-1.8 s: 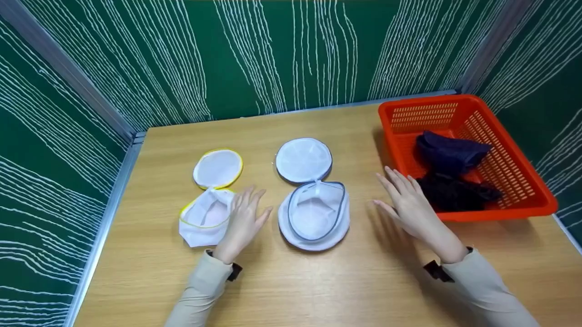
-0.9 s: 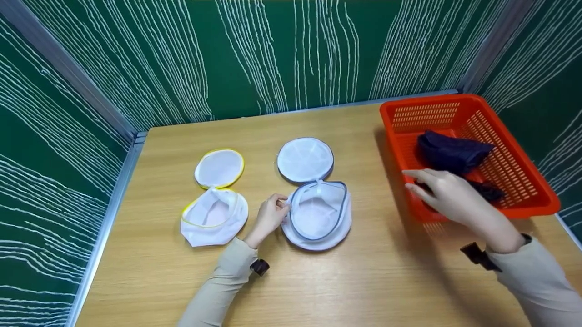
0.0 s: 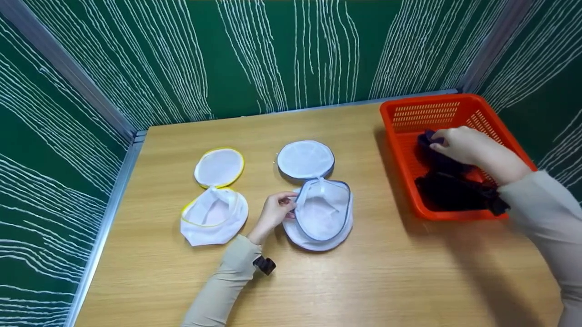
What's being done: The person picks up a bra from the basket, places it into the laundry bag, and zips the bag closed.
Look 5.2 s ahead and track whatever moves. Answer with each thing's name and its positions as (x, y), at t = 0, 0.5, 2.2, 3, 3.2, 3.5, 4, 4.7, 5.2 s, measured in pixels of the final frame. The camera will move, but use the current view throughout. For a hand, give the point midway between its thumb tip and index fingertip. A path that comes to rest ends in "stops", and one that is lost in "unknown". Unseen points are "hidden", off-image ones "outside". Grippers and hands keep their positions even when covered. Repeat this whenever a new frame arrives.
navy lace bra: (446, 158) (445, 156) (440, 151) (445, 136) (445, 131) (444, 119) (430, 109) (389, 122) (367, 141)
right hand: (440, 142) (441, 139) (459, 149) (468, 129) (471, 125) (475, 117) (460, 113) (426, 130) (405, 151)

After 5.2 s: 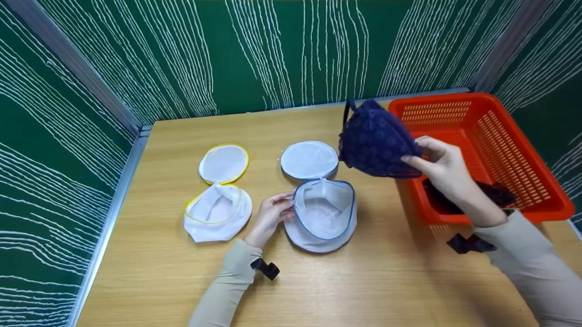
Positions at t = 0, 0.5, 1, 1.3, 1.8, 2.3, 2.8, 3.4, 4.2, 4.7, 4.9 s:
navy lace bra: (376, 142) (349, 161) (333, 175) (328, 178) (323, 185) (325, 191) (329, 197) (329, 198) (320, 195) stops
white mesh laundry bag with gray trim: (321, 208) (321, 209) (321, 216) (321, 218) (320, 221) (318, 221) (317, 215) (317, 212) (311, 208) stops
left hand: (305, 196) (306, 197) (305, 197) (306, 196) (305, 196) (302, 194) (297, 191) (298, 189) (297, 190) (293, 191) (292, 191)
right hand: (414, 152) (386, 171) (370, 185) (363, 188) (355, 197) (356, 203) (361, 205) (359, 205) (340, 214) (362, 188) (366, 188)

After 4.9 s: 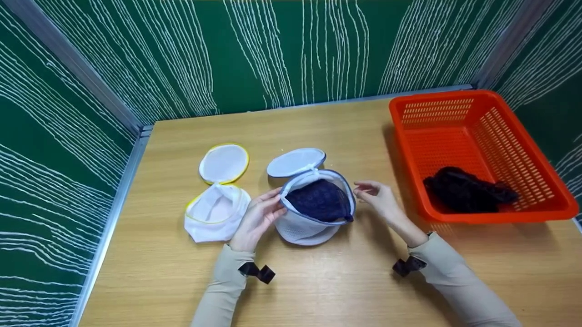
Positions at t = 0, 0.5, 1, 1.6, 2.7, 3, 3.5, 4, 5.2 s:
white mesh laundry bag with gray trim: (313, 207) (313, 207) (313, 208) (317, 210) (323, 213) (326, 213) stops
left hand: (292, 192) (291, 191) (286, 190) (286, 191) (294, 192) (291, 186) (293, 177) (298, 174) (295, 160)
right hand: (367, 187) (362, 196) (368, 192) (377, 189) (371, 185) (368, 167) (358, 159) (352, 160) (353, 152)

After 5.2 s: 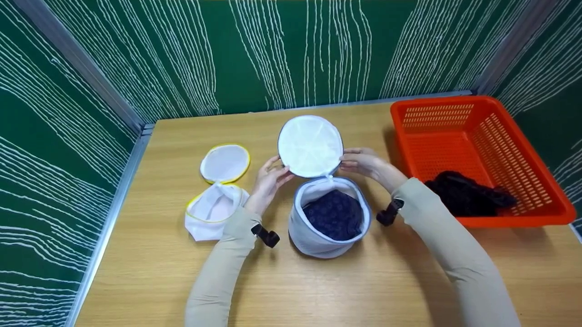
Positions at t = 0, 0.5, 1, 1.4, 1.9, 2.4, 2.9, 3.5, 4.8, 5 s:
white mesh laundry bag with gray trim: (327, 211) (327, 211) (327, 212) (328, 213) (329, 214) (331, 214) (332, 214) (332, 218) (330, 235) (330, 236)
left hand: (297, 160) (300, 158) (300, 168) (299, 176) (303, 185) (304, 192) (305, 183) (315, 183) (321, 201) (321, 202)
right hand: (354, 154) (357, 152) (360, 156) (365, 162) (367, 169) (366, 173) (367, 175) (362, 188) (355, 184) (348, 184)

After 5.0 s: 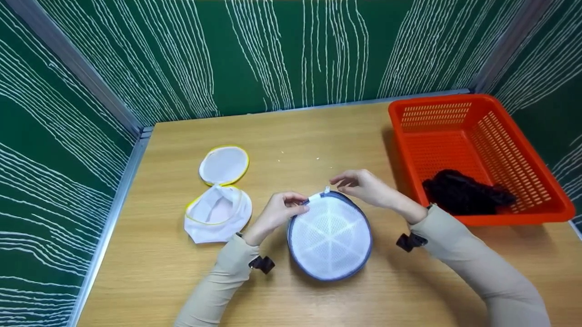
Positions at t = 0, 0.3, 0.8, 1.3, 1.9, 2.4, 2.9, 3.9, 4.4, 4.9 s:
white mesh laundry bag with gray trim: (329, 236) (330, 237) (331, 240) (330, 243) (321, 240) (322, 244) (321, 244) (320, 244) (319, 245) (315, 238)
left hand: (320, 203) (320, 204) (321, 206) (323, 207) (304, 213) (303, 218) (307, 207) (328, 203) (322, 205) (310, 201)
right hand: (346, 184) (342, 186) (341, 194) (344, 195) (355, 197) (356, 203) (353, 203) (343, 200) (344, 200) (350, 198)

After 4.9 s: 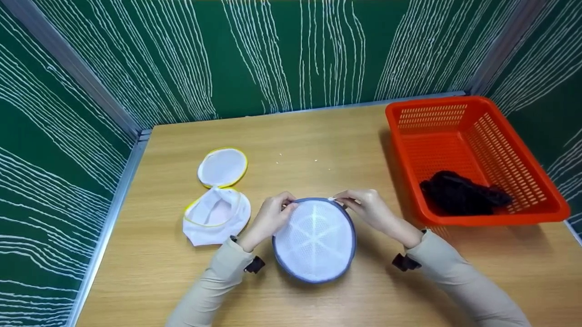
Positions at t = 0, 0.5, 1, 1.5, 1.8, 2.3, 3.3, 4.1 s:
left hand: (308, 202) (302, 205) (312, 198) (328, 197) (331, 202) (327, 207) (317, 200) (305, 202)
right hand: (348, 199) (353, 202) (350, 200) (346, 198) (344, 198) (345, 203) (354, 198) (363, 199)

